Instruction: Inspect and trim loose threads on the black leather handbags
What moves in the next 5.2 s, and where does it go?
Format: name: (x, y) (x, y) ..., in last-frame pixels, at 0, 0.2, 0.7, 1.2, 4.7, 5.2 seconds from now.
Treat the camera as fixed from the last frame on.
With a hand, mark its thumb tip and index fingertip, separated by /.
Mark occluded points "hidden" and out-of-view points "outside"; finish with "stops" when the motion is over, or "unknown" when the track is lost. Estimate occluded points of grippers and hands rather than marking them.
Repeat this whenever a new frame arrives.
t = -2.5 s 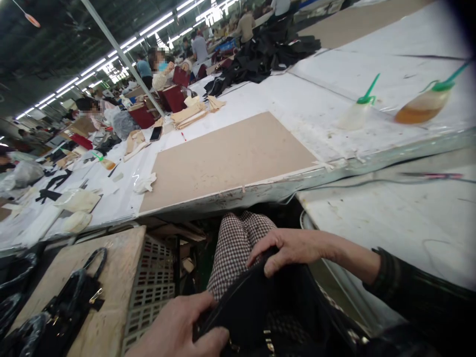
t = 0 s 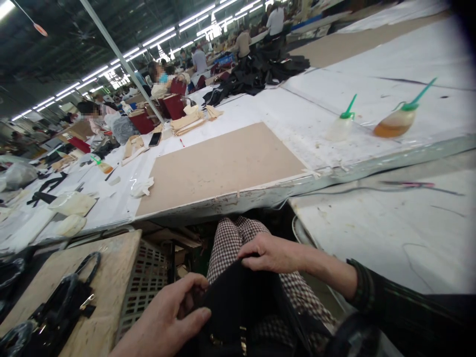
black leather handbag: (242, 309) (241, 311) (258, 291) (268, 315) hidden hidden
left hand: (209, 308)/(212, 295) (234, 290)/(232, 279) (251, 270)/(252, 257) (235, 287)/(236, 284) unknown
right hand: (246, 264)/(245, 271) (242, 265)/(231, 262) (297, 323)/(283, 272) (321, 321)/(311, 324) outside outside

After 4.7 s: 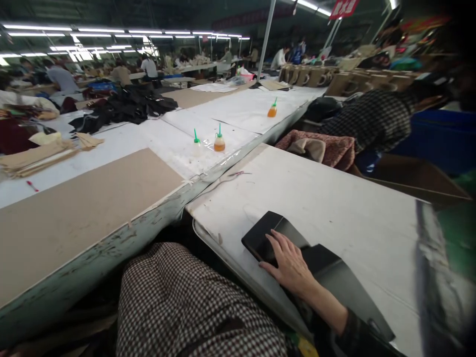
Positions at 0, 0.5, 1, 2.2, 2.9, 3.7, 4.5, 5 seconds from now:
black leather handbag: (274, 243) (281, 241) hidden (155, 340) outside (80, 350) outside outside
right hand: (265, 258)/(265, 237) (280, 210)/(274, 204) unknown

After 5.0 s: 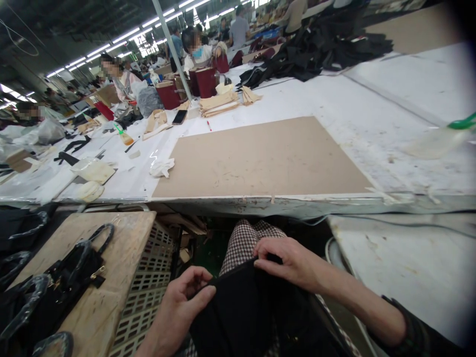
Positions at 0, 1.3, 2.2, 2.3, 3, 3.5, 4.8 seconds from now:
black leather handbag: (245, 312) (254, 320) (259, 312) (262, 316) outside outside outside
left hand: (213, 287)/(211, 282) (212, 290)/(208, 307) (265, 275)/(263, 263) (268, 280)/(269, 263) (277, 332)/(283, 317) (289, 311)/(297, 307) (291, 311)/(291, 313)
right hand: (256, 261)/(262, 264) (264, 263)/(270, 267) (310, 309)/(309, 255) (319, 341)/(322, 278) outside outside outside/(349, 354)

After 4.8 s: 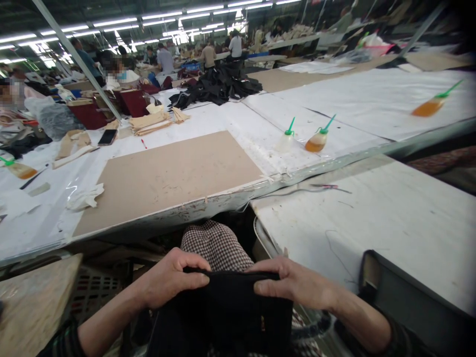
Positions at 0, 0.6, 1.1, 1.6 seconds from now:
black leather handbag: (227, 315) (226, 321) (227, 320) (233, 337)
left hand: (208, 280)/(212, 282) (207, 284)/(210, 287) (210, 282)/(212, 285) (250, 289)/(237, 299)
right hand: (257, 289)/(246, 289) (218, 291)/(239, 292) (267, 294)/(277, 310) (271, 300)/(268, 310)

